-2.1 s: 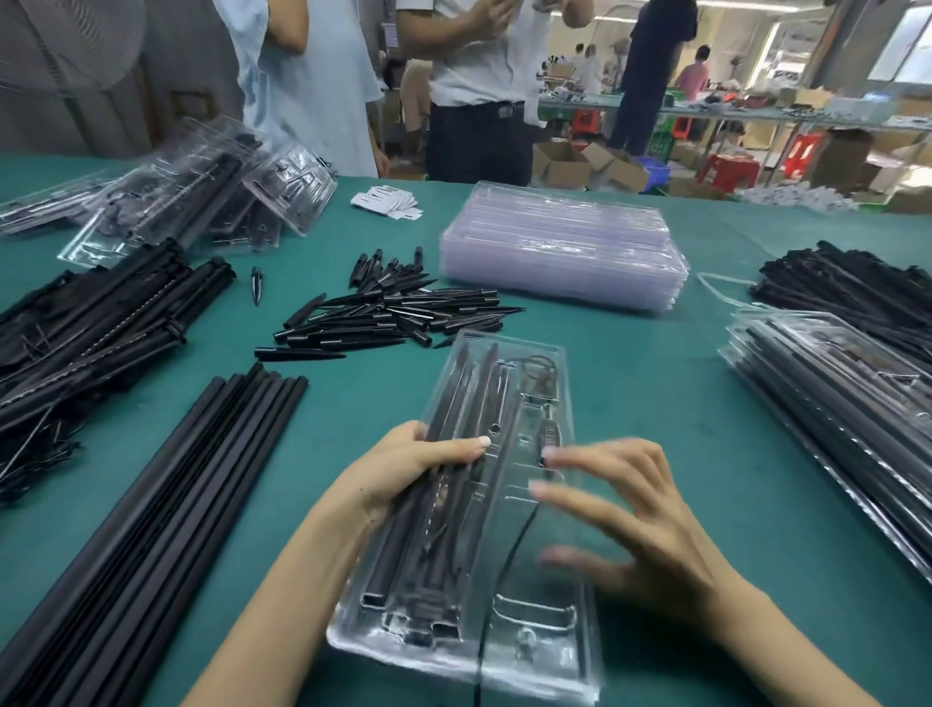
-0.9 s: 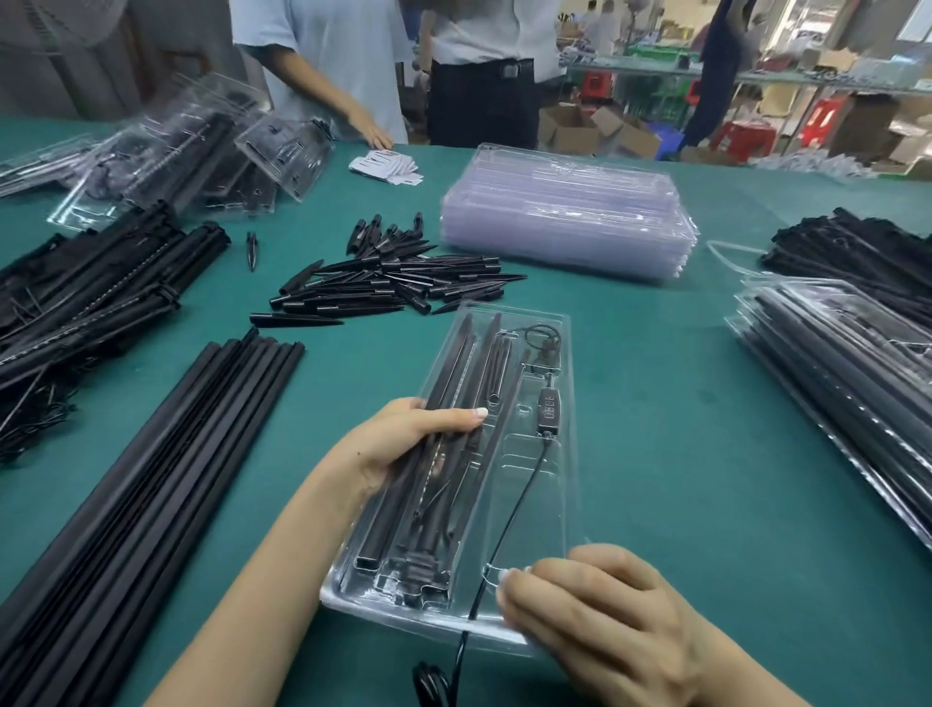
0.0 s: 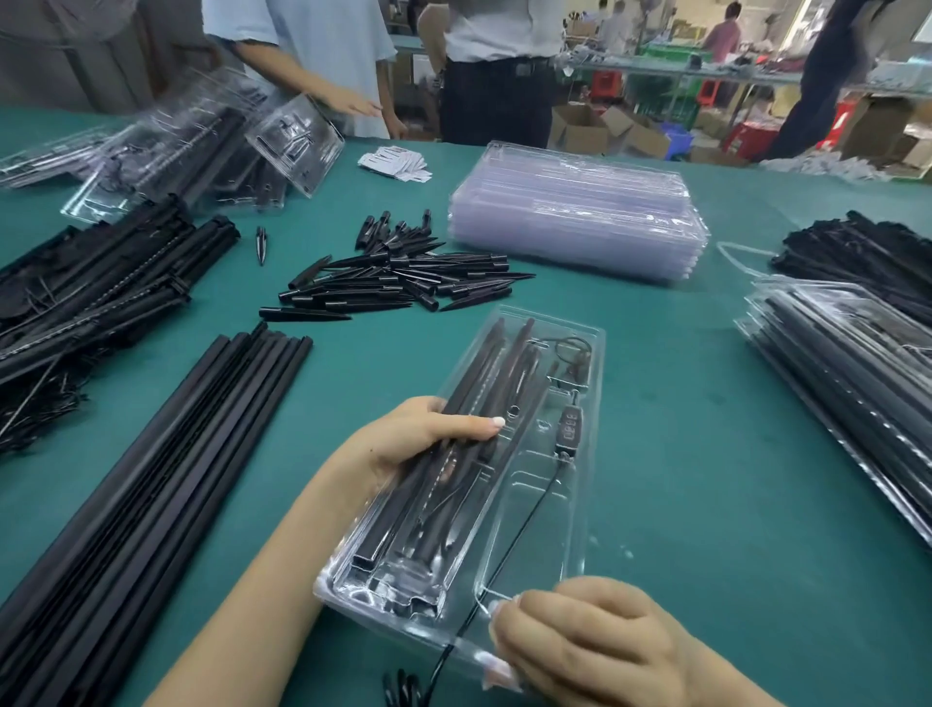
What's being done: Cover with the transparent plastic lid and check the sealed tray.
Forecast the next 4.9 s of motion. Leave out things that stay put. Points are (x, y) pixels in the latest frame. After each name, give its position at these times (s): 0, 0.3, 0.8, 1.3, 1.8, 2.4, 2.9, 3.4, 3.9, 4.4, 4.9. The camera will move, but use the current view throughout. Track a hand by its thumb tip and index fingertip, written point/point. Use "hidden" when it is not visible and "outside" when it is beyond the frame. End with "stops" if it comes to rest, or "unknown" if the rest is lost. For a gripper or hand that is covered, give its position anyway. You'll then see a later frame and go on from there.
clear plastic tray packed with black parts: (478, 478) (596, 473) (611, 428) (611, 424) (602, 424) (601, 426) (596, 425) (600, 426) stops
left hand: (501, 425)/(479, 419) (480, 356)/(527, 415) (408, 488)/(419, 554) (437, 466)/(416, 485) (396, 478)/(390, 469) (420, 461)/(423, 478) (405, 484)/(424, 463) (405, 482)/(417, 466) (418, 475)/(423, 480) (402, 492)/(407, 484) (420, 471)/(420, 471)
right hand: (532, 594)/(492, 621) (533, 564)/(535, 585) (444, 493)/(452, 506) (488, 509)/(420, 489) (517, 471)/(481, 453) (513, 472)/(476, 455) (502, 479)/(471, 459) (501, 482)/(465, 462) (499, 483)/(464, 463) (498, 483)/(463, 467) (511, 422)/(491, 383)

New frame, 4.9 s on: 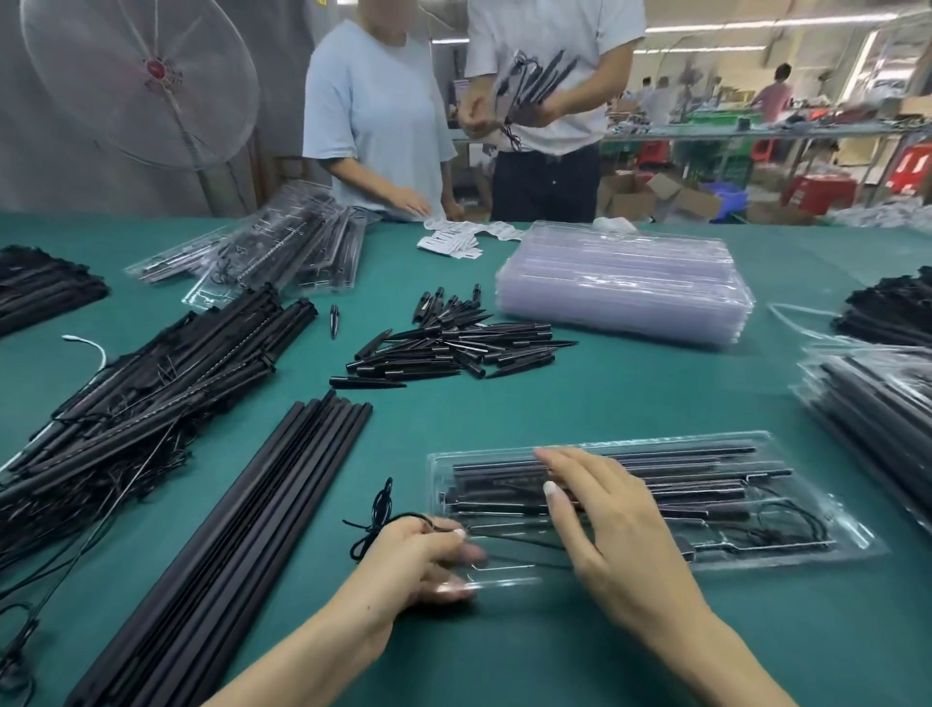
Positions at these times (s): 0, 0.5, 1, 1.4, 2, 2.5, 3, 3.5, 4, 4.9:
clear plastic tray packed with black parts: (641, 503) (642, 505) (623, 509) (620, 513) (691, 467) outside outside outside (867, 363) (867, 363)
left hand: (465, 534)/(465, 534) (464, 535)/(469, 542) (463, 544)/(466, 543) (496, 583)/(490, 568) (613, 507)/(597, 462) outside outside outside (618, 411)/(617, 371) (591, 335)/(601, 284)
right hand: (549, 489)/(531, 450) (479, 492)/(459, 459) (613, 464)/(586, 543) (608, 569)/(600, 561) (843, 485)/(748, 450) outside outside outside (801, 383)/(790, 352) (600, 277)/(603, 284)

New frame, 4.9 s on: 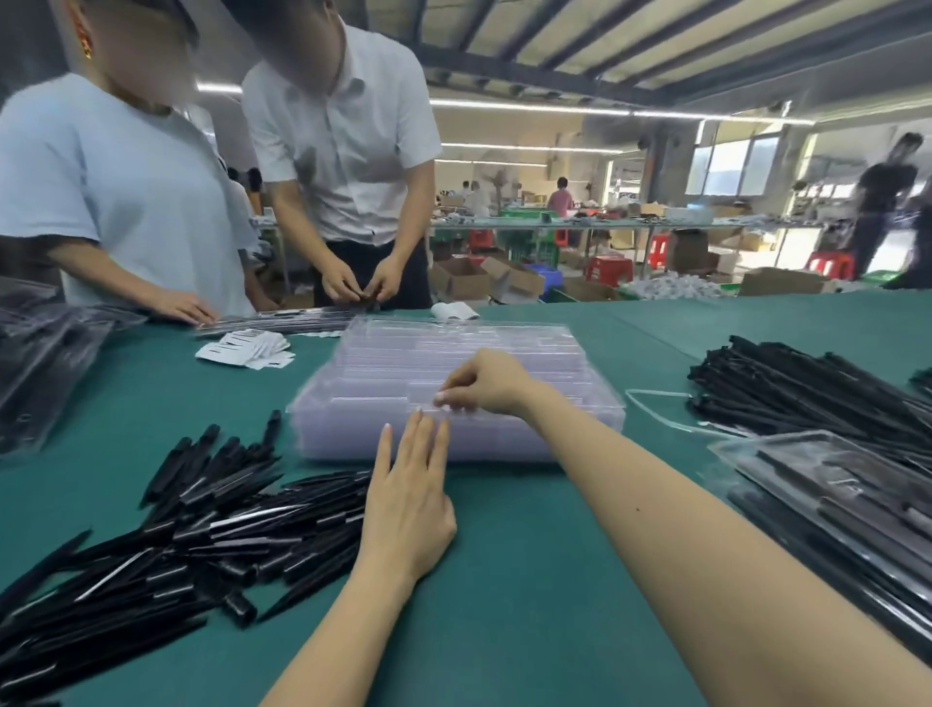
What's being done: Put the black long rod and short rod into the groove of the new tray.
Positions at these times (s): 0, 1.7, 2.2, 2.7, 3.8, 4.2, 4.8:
open clear plastic clamshell tray: (459, 364) (487, 386) hidden hidden hidden outside outside
right hand: (436, 393)/(443, 400) (496, 389)/(465, 380) unknown

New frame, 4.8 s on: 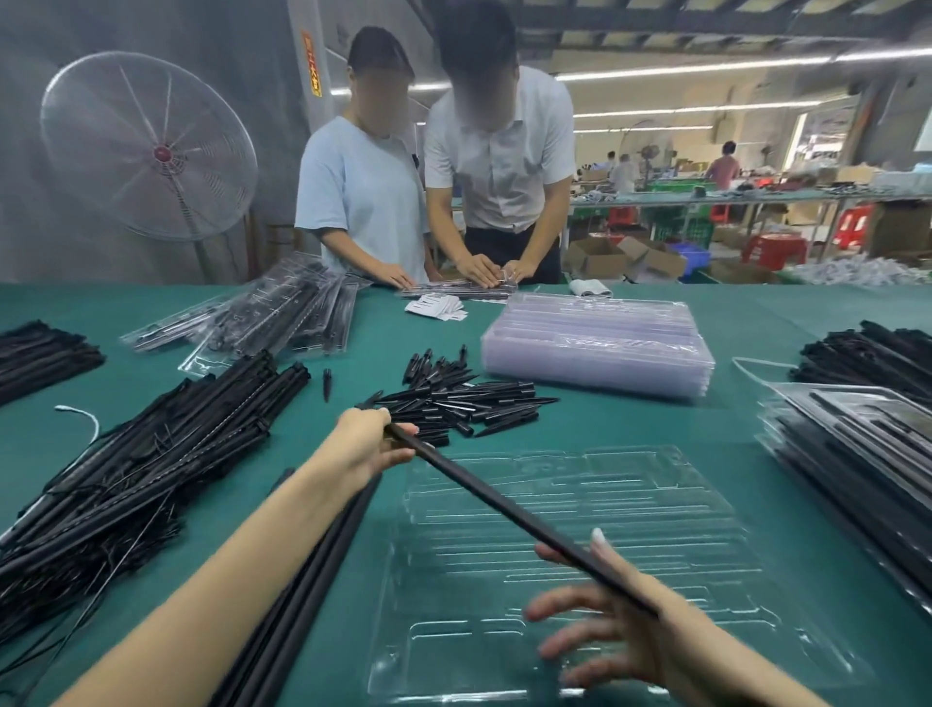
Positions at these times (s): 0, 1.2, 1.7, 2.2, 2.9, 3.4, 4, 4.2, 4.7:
long black rod: (517, 518) (558, 552) stops
short pointed black rod: hidden hidden hidden (367, 413) (619, 545) (604, 532) (674, 599) (677, 604) (645, 597)
left hand: (390, 416)/(396, 420) (375, 590)/(405, 587) (348, 443)/(370, 430) (351, 426)/(358, 416) (605, 516)/(588, 488) (632, 539)/(641, 508) (694, 587)/(693, 552) (668, 591)/(681, 592) (449, 491)/(461, 474)
right hand: (577, 558)/(521, 582) (703, 551)/(706, 564) (705, 512)/(695, 541) (706, 552)/(698, 544) (665, 566)/(652, 559) (702, 566)/(691, 563) (717, 580)/(700, 579) (703, 608)/(700, 602) (689, 575)/(682, 565)

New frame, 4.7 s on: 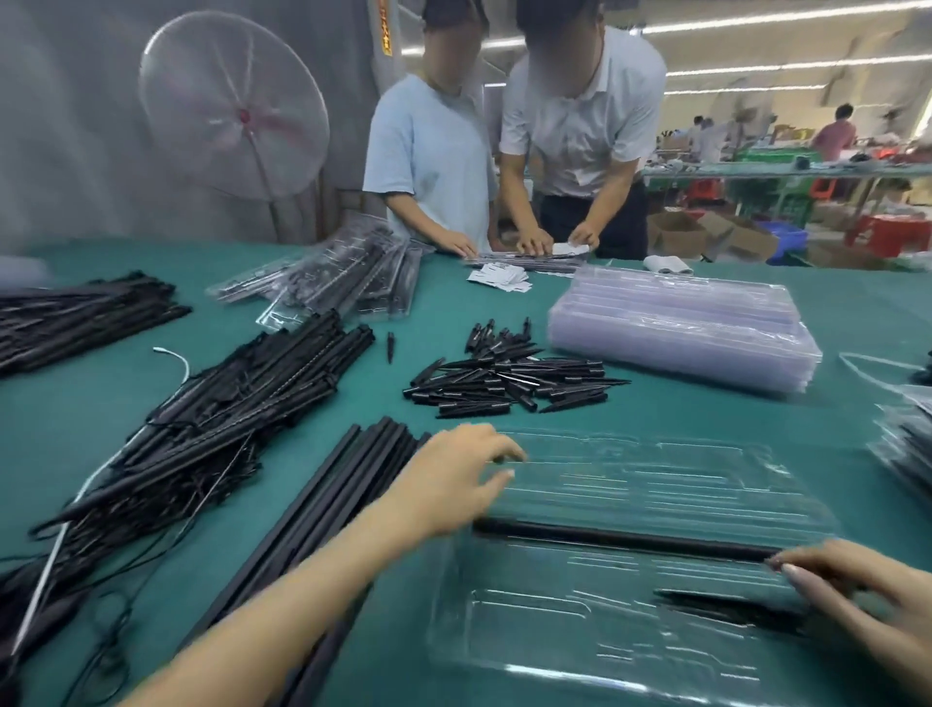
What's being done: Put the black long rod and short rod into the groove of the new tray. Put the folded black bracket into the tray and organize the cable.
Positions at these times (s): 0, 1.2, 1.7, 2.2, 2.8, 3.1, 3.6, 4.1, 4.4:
folded black bracket with cable: hidden (224, 328) (545, 401) (662, 515) (653, 493) (663, 483) (756, 351) (672, 387) (635, 455)
long black rod: hidden hidden outside outside (341, 623) (328, 568) (311, 495) (369, 489) (319, 534)
left hand: (514, 464)/(526, 448) (209, 244)/(226, 268) (438, 327)/(445, 339) (603, 470)/(616, 481) unknown
right hand: (776, 586)/(769, 573) (204, 465)/(105, 531) unknown

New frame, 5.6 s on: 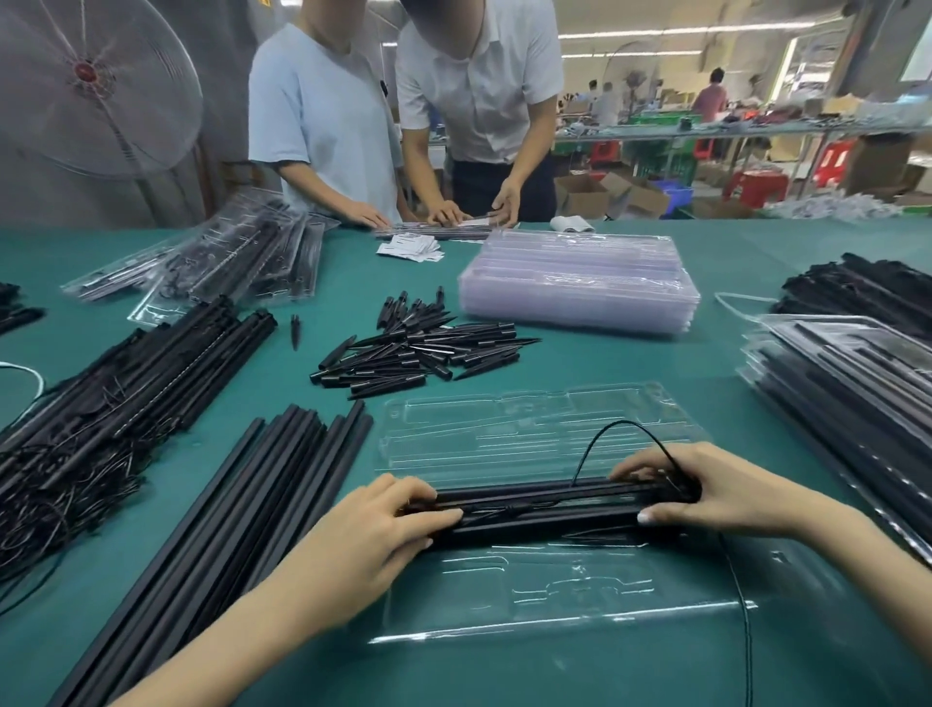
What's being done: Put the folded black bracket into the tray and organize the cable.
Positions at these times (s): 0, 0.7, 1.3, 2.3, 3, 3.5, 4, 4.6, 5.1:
folded black bracket with cable: (532, 510) (560, 532) (564, 493) (540, 519) (539, 518) (538, 518) (544, 521) (518, 527) (525, 529)
left hand: (432, 540)/(463, 515) (393, 570)/(446, 542) (413, 539)/(436, 527) (474, 517)/(494, 486) (505, 532)/(535, 484) (493, 542)/(521, 501) (527, 540)/(555, 513) (709, 567)/(674, 543) unknown
right hand: (636, 519)/(612, 480) (713, 456)/(709, 468) (753, 455)/(729, 453) (721, 494)/(723, 495) (707, 478)/(750, 495) (716, 480)/(768, 487) (753, 512)/(770, 521) (726, 500)/(781, 494) (782, 531)/(785, 495)

